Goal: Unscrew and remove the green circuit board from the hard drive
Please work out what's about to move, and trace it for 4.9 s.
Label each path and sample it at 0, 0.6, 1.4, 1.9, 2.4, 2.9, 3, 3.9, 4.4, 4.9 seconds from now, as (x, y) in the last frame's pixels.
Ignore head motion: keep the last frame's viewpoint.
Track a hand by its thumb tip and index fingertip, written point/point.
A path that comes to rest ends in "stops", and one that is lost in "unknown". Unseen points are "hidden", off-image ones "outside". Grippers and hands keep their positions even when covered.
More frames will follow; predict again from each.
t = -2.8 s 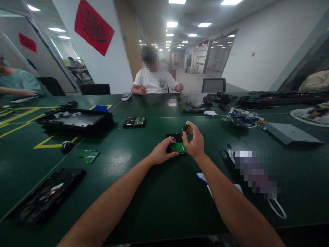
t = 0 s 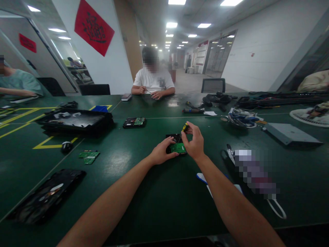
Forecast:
right hand: (184, 133)/(187, 122) (185, 133)/(187, 122) (185, 132)/(187, 122) (184, 133)/(188, 121) (184, 133)/(188, 122) (184, 133)/(188, 122) (184, 133)/(188, 122) (185, 132)/(188, 122) (183, 128)/(184, 121) (183, 123)/(181, 124)

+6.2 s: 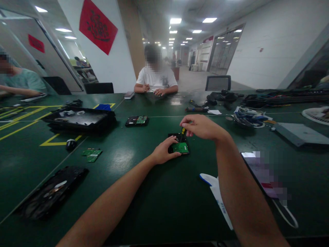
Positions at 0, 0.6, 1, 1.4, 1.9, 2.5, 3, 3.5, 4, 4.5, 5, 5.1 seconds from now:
right hand: (182, 125)/(181, 127) (180, 124)/(181, 126) (184, 124)/(186, 127) (183, 124)/(185, 126) (184, 125)/(182, 126) (183, 121)/(181, 122) (180, 119)/(180, 121) stops

